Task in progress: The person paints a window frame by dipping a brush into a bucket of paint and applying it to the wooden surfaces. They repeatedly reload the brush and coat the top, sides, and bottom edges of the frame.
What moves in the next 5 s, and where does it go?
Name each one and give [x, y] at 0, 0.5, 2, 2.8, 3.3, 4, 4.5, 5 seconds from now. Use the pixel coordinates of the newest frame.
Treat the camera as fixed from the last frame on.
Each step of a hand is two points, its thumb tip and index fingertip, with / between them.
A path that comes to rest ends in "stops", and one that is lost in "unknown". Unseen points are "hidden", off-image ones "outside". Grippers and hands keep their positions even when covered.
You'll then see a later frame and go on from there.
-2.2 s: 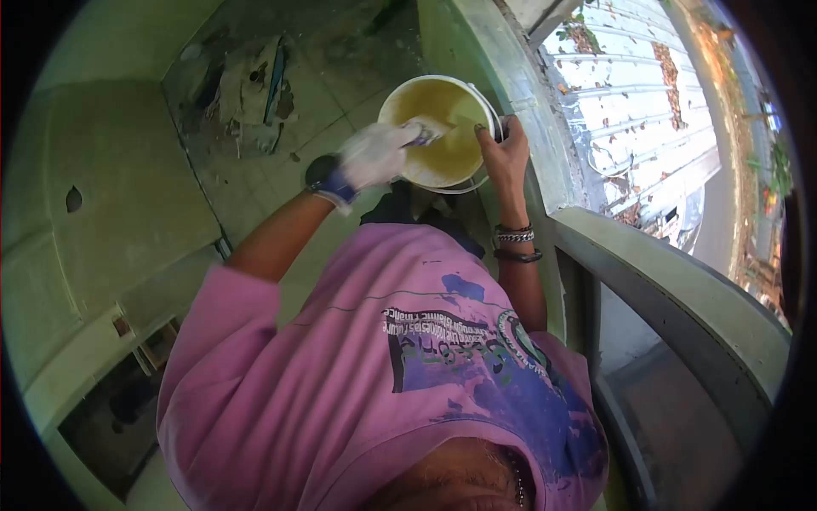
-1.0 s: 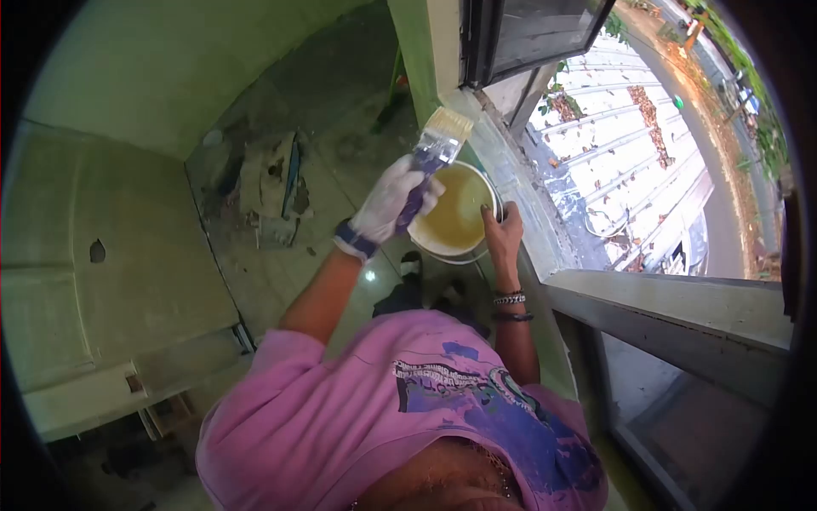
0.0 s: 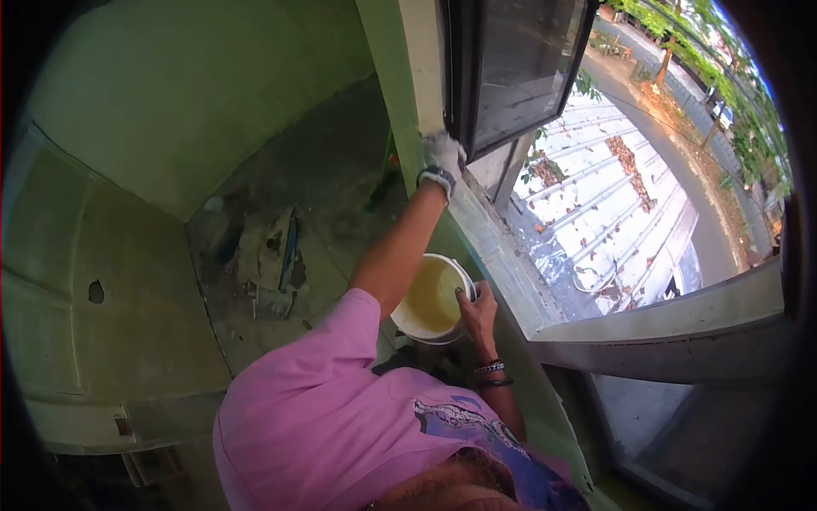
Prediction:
white plastic paint bucket: [431, 298] [425, 298] [456, 202] [434, 214] [418, 216] stops
purple-handled paintbrush: [433, 135] [425, 148] [345, 53] [400, 205] [435, 193] [430, 199] [440, 207] [436, 207]
left hand: [443, 135]/[445, 137] [429, 148]/[434, 145] [330, 87]/[363, 33] [398, 216]/[414, 208] [435, 203]/[429, 204] [425, 208]/[424, 206] [440, 213]/[431, 216] [437, 218]/[426, 213]
right hand: [460, 290]/[474, 292] [456, 290]/[469, 288] [500, 207]/[507, 218] [471, 219]/[483, 230] [455, 217]/[470, 225] [458, 219]/[466, 224] [453, 217]/[461, 223] [451, 215]/[460, 221]

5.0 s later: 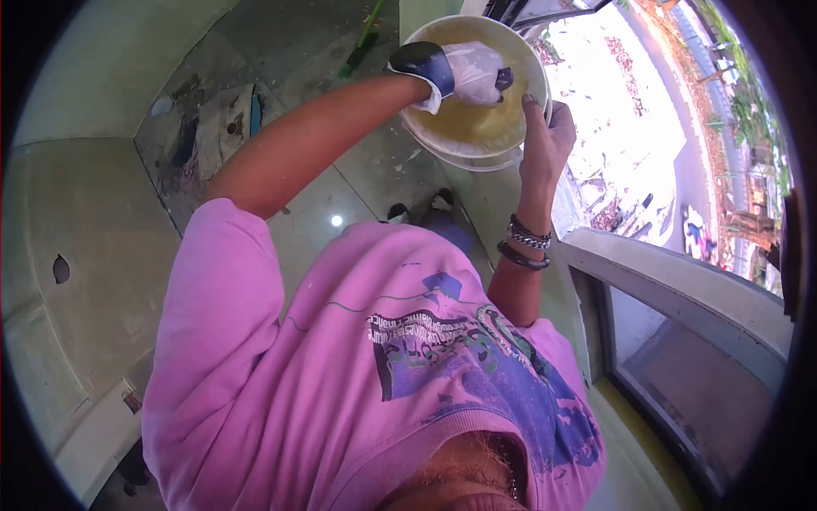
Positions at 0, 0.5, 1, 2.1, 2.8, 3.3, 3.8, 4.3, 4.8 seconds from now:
white plastic paint bucket: [474, 97] [473, 84] [460, 67] [471, 74] [525, 78] [516, 67] [532, 108] [518, 166] [532, 111]
purple-handled paintbrush: [503, 82] [487, 51] [424, 62] outside hidden hidden hidden hidden hidden
left hand: [506, 97]/[485, 87] [497, 53]/[494, 58] [426, 72]/[430, 60] outside unknown
right hand: [529, 98]/[533, 107] [529, 88]/[533, 99] [515, 72]/[530, 87] [525, 85]/[528, 96] [577, 99]/[578, 109] [565, 97]/[564, 108] [574, 150]/[569, 161] [549, 205]/[547, 211] [567, 145]/[567, 154]

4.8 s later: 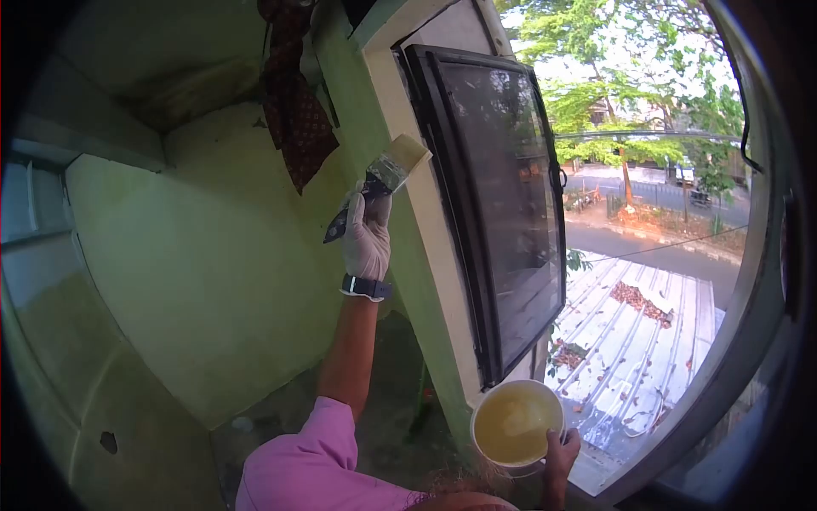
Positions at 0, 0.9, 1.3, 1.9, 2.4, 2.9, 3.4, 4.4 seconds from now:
white plastic paint bucket: [517, 427] [534, 414] [561, 404] [553, 430] [536, 423] [550, 407] [544, 422] [557, 444]
purple-handled paintbrush: [379, 183] [454, 147] [530, 396] [531, 447] [515, 451] [448, 215] [361, 58] outside
left hand: [356, 196]/[360, 184] [425, 153]/[435, 148] [512, 409]/[520, 400] [526, 460]/[533, 451] [500, 461]/[490, 459] [447, 238]/[451, 231] [357, 64]/[368, 71] outside
right hand: [553, 432]/[557, 439] [569, 417]/[575, 423] [596, 406]/[598, 414] [587, 424]/[597, 430] [569, 414]/[580, 418] [583, 399]/[593, 404] [576, 422]/[584, 431] [592, 438]/[602, 442]

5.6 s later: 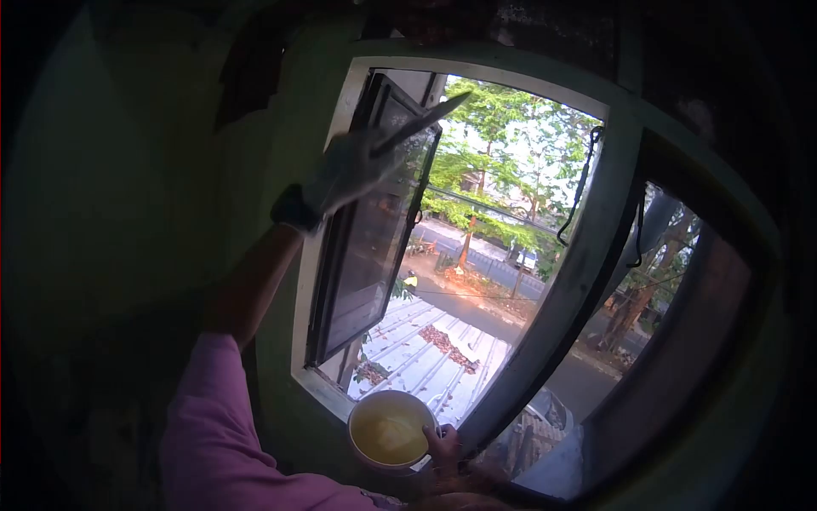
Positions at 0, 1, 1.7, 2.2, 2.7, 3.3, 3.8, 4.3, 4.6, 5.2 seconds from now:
white plastic paint bucket: [392, 431] [265, 354] [257, 362] [257, 358] [279, 383] [256, 441] [246, 438] [239, 416] [234, 415] [201, 387]
purple-handled paintbrush: [402, 133] [228, 324] [228, 328] [230, 327] [269, 344] [263, 395] [267, 428] [247, 420] [247, 410] [235, 350]
left hand: [396, 154]/[388, 154] [241, 340]/[240, 337] [234, 347]/[233, 353] [233, 344]/[235, 345] [266, 365]/[270, 356] [249, 414]/[249, 408] [242, 412]/[249, 409] [234, 386]/[240, 383] [230, 383]/[237, 380] [190, 358]/[197, 359]
right hand: [425, 428]/[433, 434] [373, 73]/[380, 55] [431, 31]/[438, 20] [348, 124]/[351, 119] [287, 359]/[290, 362] [244, 399]/[260, 411] [254, 446]/[264, 445] [248, 431]/[251, 430] [246, 418]/[247, 419] [216, 370]/[246, 358]

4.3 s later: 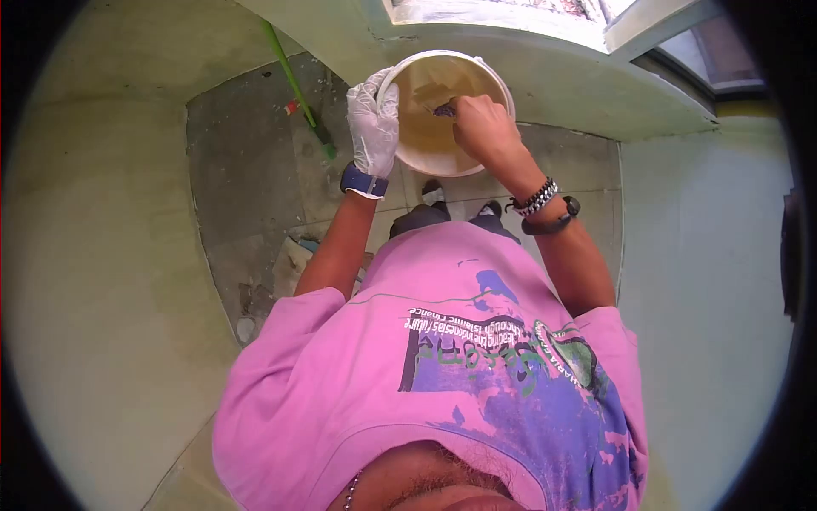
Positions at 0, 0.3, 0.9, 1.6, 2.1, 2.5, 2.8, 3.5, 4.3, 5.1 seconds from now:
white plastic paint bucket: [444, 114] [448, 119] [355, 145] [314, 147] [300, 145] [311, 132] [317, 127] [344, 136] [457, 146] [447, 127]
purple-handled paintbrush: [446, 109] [434, 98] outside hidden hidden hidden hidden hidden hidden hidden
left hand: [394, 87]/[394, 75] [395, 89]/[393, 75] [300, 142]/[304, 131] [269, 150]/[273, 143] [255, 150]/[260, 145] [264, 134]/[265, 134] [272, 129]/[269, 128] [291, 135]/[294, 131] [401, 153]/[400, 144] [391, 122]/[391, 114]
right hand: [466, 120]/[461, 115] [448, 109]/[443, 108] [655, 73]/[678, 0] unknown

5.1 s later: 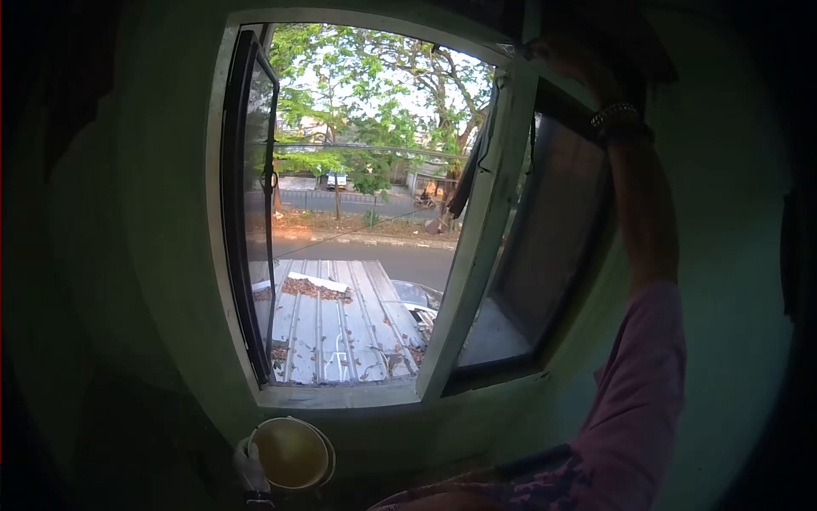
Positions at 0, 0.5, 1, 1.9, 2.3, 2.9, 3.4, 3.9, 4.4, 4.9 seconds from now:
white plastic paint bucket: [291, 454] [313, 448] [320, 443] [288, 451] [298, 447] [310, 452] [323, 456] [348, 467] [401, 460] [402, 469]
purple-handled paintbrush: [526, 50] [373, 415] [309, 427] [514, 247] [541, 134] [514, 210] [528, 157] [531, 221] [449, 415] [438, 422]
left hand: [253, 445]/[253, 440] [280, 431]/[278, 428] [283, 428]/[281, 422] [248, 439]/[248, 436] [258, 437]/[259, 434] [274, 441]/[275, 438] [284, 442]/[284, 438] [310, 449]/[311, 445] [365, 441]/[364, 436] [383, 438]/[378, 429]
right hand: [542, 52]/[534, 48] [414, 414]/[384, 404] [322, 436]/[320, 436] [526, 271]/[524, 247] [548, 139]/[547, 132] [531, 225]/[523, 214] [535, 173]/[535, 167] [535, 231]/[533, 225] [442, 441]/[451, 424] [433, 451]/[437, 432]

